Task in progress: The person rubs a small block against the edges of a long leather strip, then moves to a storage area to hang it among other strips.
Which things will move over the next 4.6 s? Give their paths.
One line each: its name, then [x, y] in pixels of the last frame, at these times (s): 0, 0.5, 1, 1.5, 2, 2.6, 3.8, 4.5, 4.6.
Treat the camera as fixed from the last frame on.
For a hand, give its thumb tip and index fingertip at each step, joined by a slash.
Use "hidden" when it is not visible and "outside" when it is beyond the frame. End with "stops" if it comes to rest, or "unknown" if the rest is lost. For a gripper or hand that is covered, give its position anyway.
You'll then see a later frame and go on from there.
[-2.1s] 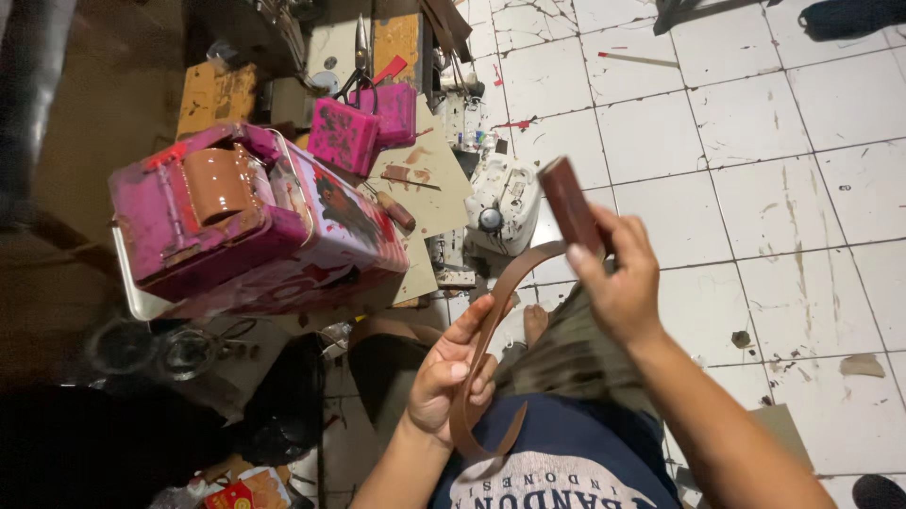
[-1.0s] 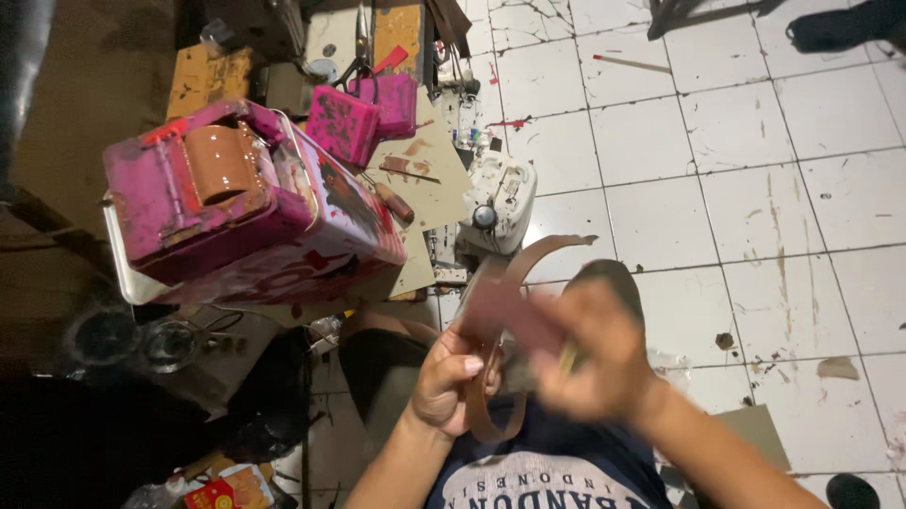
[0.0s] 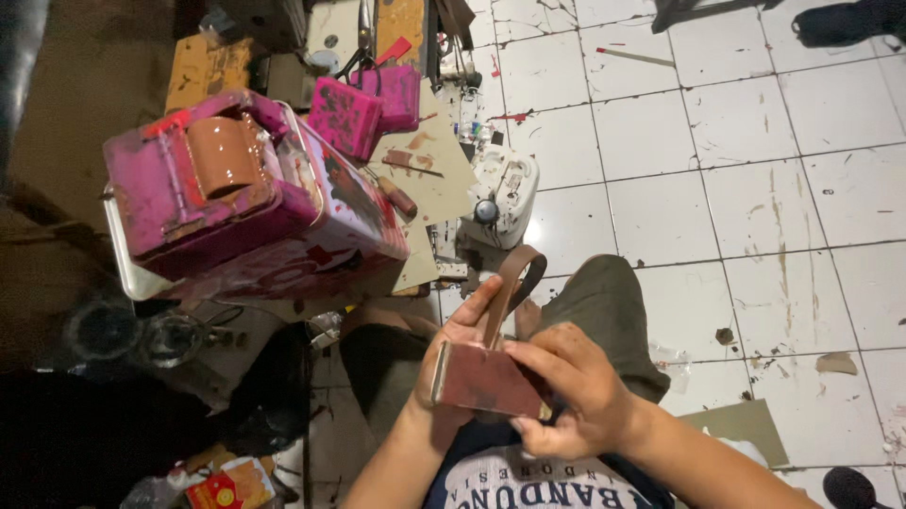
reddish-brown sanding block: [488, 380] [561, 219] [561, 205] [541, 295] [527, 299] [569, 183] [559, 238] [475, 409] [512, 337]
long brown leather strip: [494, 322] [524, 324] [506, 331] [493, 359] [489, 350] [509, 355] [491, 351] [497, 308] [480, 387]
left hand: [473, 344]/[497, 283] [505, 364]/[517, 301] [486, 373]/[511, 302] [484, 371]/[509, 293] [479, 366]/[501, 293] [475, 375]/[505, 333] [484, 360]/[506, 292] [474, 348]/[501, 273] [466, 342]/[495, 279]
right hand: [516, 417]/[512, 347] [566, 263]/[579, 213] [568, 242]/[576, 202] [544, 336]/[560, 282] [538, 328]/[552, 288] [573, 223]/[589, 188] [569, 275]/[573, 232] [506, 440]/[503, 361] [535, 376]/[531, 313]

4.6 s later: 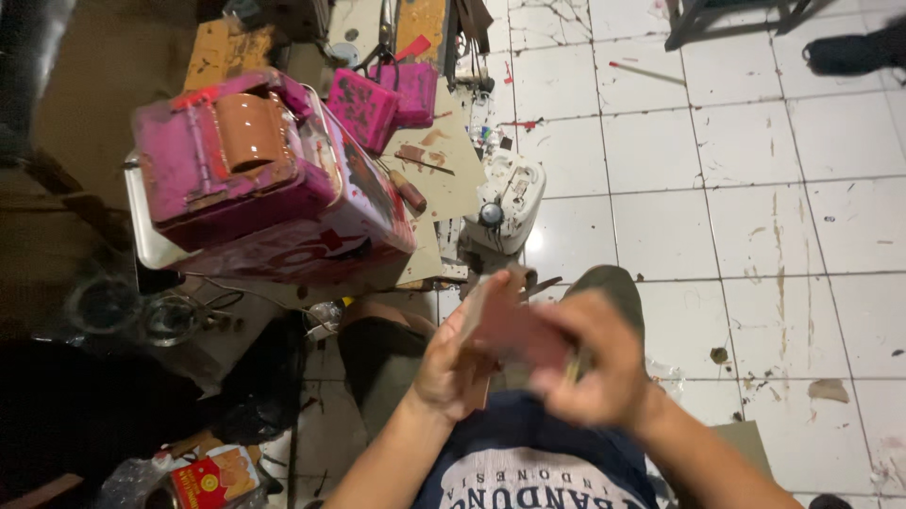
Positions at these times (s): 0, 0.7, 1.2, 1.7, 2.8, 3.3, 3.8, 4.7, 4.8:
reddish-brown sanding block: [521, 332] [416, 157] [417, 171] stops
long brown leather strip: [484, 382] [453, 384] [413, 352] [429, 363] [427, 360] [385, 323] [302, 262] outside outside
left hand: [473, 336]/[504, 277] [433, 386]/[445, 359] [327, 384]/[337, 384] [378, 394]/[392, 372] [393, 387]/[402, 362] [290, 375]/[305, 356] [179, 346]/[195, 323] outside outside
right hand: [539, 373]/[540, 311] [434, 180]/[439, 139] [491, 341]/[490, 350] [502, 313]/[474, 302] [463, 388]/[488, 358] [496, 303]/[513, 295] [492, 201]/[502, 207] [273, 91]/[281, 77] [260, 86]/[235, 68]

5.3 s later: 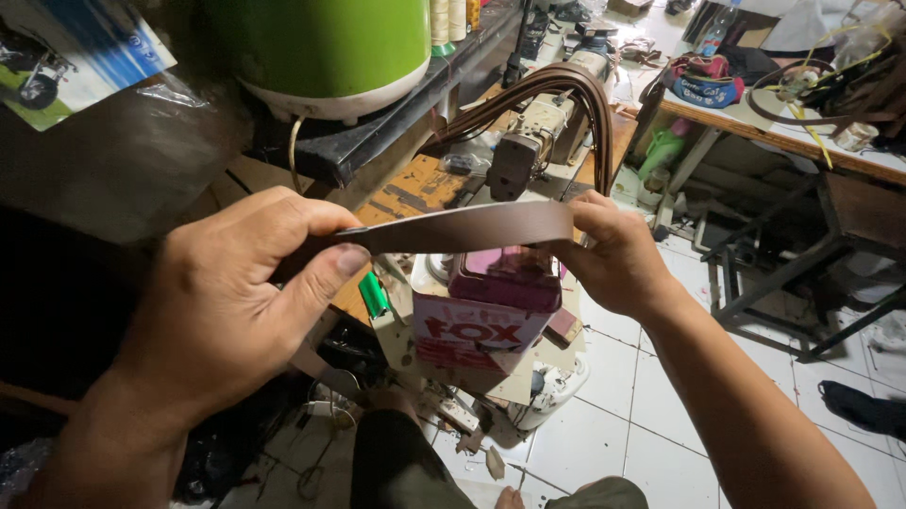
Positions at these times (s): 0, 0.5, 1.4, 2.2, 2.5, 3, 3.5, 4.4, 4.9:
long brown leather strip: [439, 230] [429, 223] [410, 203] [376, 205] [377, 205] [388, 207] [405, 213] [436, 222] [465, 229]
left hand: [357, 252]/[355, 231] [344, 241]/[343, 227] [303, 215]/[302, 199] [250, 190]/[251, 175] [249, 187]/[257, 170] [264, 191]/[267, 169] [283, 198]/[292, 181] [325, 205]/[337, 193] [353, 212]/[364, 203]
right hand: [537, 244]/[543, 234] [539, 239]/[539, 244] [550, 240]/[541, 240] [542, 244]/[529, 234] [538, 246]/[520, 238] [544, 248]/[526, 235] [559, 250]/[538, 237] [592, 252]/[571, 251] [622, 260]/[598, 261]

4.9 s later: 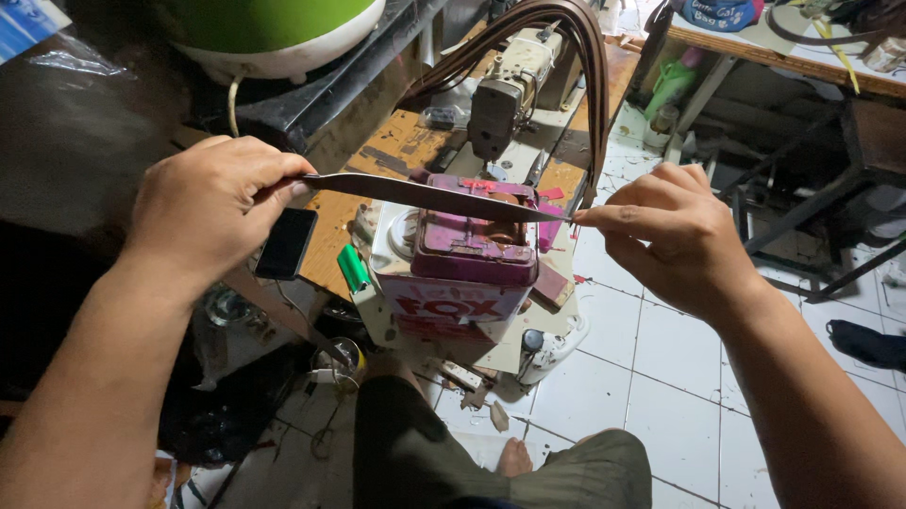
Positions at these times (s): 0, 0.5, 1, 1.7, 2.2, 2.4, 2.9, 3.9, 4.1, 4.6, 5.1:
long brown leather strip: [425, 197] [452, 200] [482, 205] [537, 213] [579, 222] [589, 223] [624, 223] [597, 366] [564, 332] [428, 226] [386, 203]
left hand: [297, 185]/[310, 173] [330, 189]/[340, 173] [374, 194]/[380, 178] [427, 200]/[427, 184] [475, 207]/[475, 188] [486, 209]/[486, 191] [506, 193]/[515, 183] [583, 355]/[593, 344] [519, 325]/[534, 301] [290, 222]/[302, 202] [253, 200]/[259, 188]
right hand: [605, 221]/[577, 223] [637, 228]/[612, 230] [667, 237]/[650, 238] [715, 252]/[705, 248] [754, 259]/[749, 252] [764, 259]/[755, 253] [834, 264]/[814, 243] [629, 365]/[614, 340] [618, 337]/[592, 315] [598, 248]/[570, 230] [539, 221]/[517, 205]

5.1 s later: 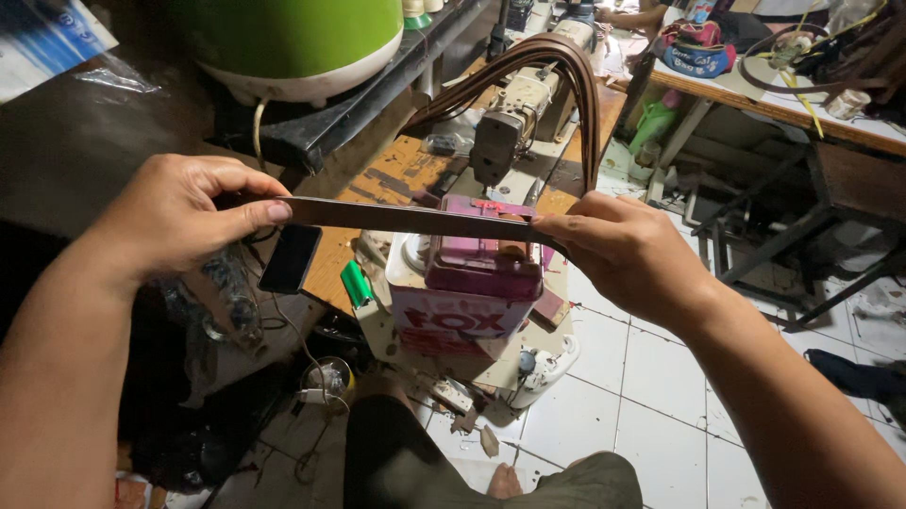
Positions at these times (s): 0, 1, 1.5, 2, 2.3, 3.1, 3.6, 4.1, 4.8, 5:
long brown leather strip: [411, 219] [425, 221] [467, 225] [514, 231] [544, 235] [602, 245] [616, 281] [598, 299] [511, 252] [465, 230]
left hand: [283, 212]/[288, 202] [309, 210]/[313, 196] [356, 212]/[359, 203] [403, 218]/[407, 207] [439, 224]/[440, 214] [505, 228]/[505, 214] [530, 250]/[531, 243] [539, 274]/[544, 267] [419, 250]/[430, 226] [342, 229]/[349, 207]
right hand: [553, 240]/[533, 225] [562, 242]/[546, 230] [606, 245]/[589, 238] [649, 257]/[639, 246] [681, 262]/[670, 251] [732, 275]/[728, 264] [742, 311]/[712, 292] [684, 310]/[651, 318] [628, 272]/[599, 252] [620, 251]/[593, 230]

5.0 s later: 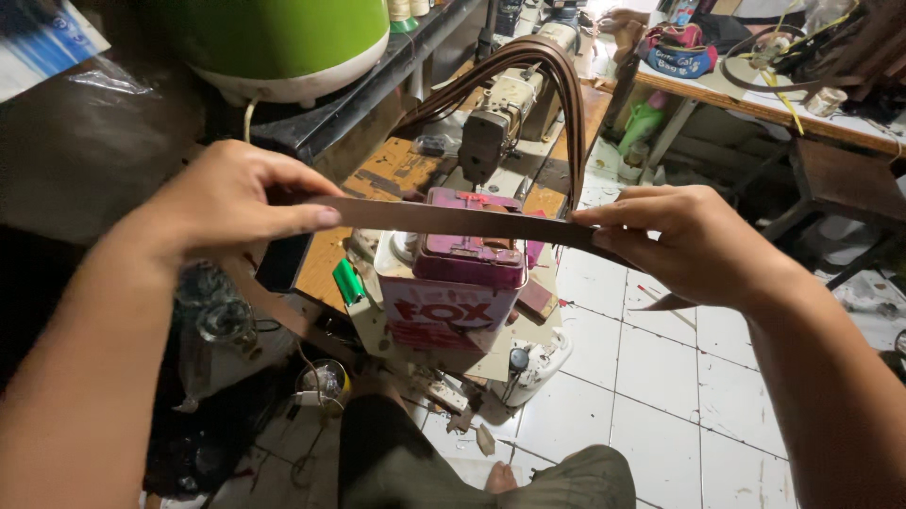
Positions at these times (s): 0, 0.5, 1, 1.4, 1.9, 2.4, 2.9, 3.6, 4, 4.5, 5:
long brown leather strip: [453, 221] [413, 209] [421, 211] [451, 216] [494, 221] [538, 224] [577, 231] [607, 245] [588, 250] [560, 267] [484, 219]
left hand: [334, 222]/[340, 201] [284, 201]/[289, 192] [296, 201]/[300, 190] [326, 204]/[331, 195] [375, 212]/[379, 200] [425, 216]/[428, 205] [469, 218]/[470, 204] [496, 214]/[496, 204] [508, 225]/[510, 215] [511, 251]/[514, 239] [380, 219]/[384, 201]
right hand: [602, 238]/[576, 218] [562, 235]/[545, 215] [563, 236]/[547, 222] [596, 238]/[578, 224] [638, 239]/[619, 233] [684, 247]/[670, 238] [722, 256]/[709, 241] [754, 271]/[725, 263] [697, 271]/[665, 273] [627, 280]/[593, 266] [618, 244]/[599, 226]

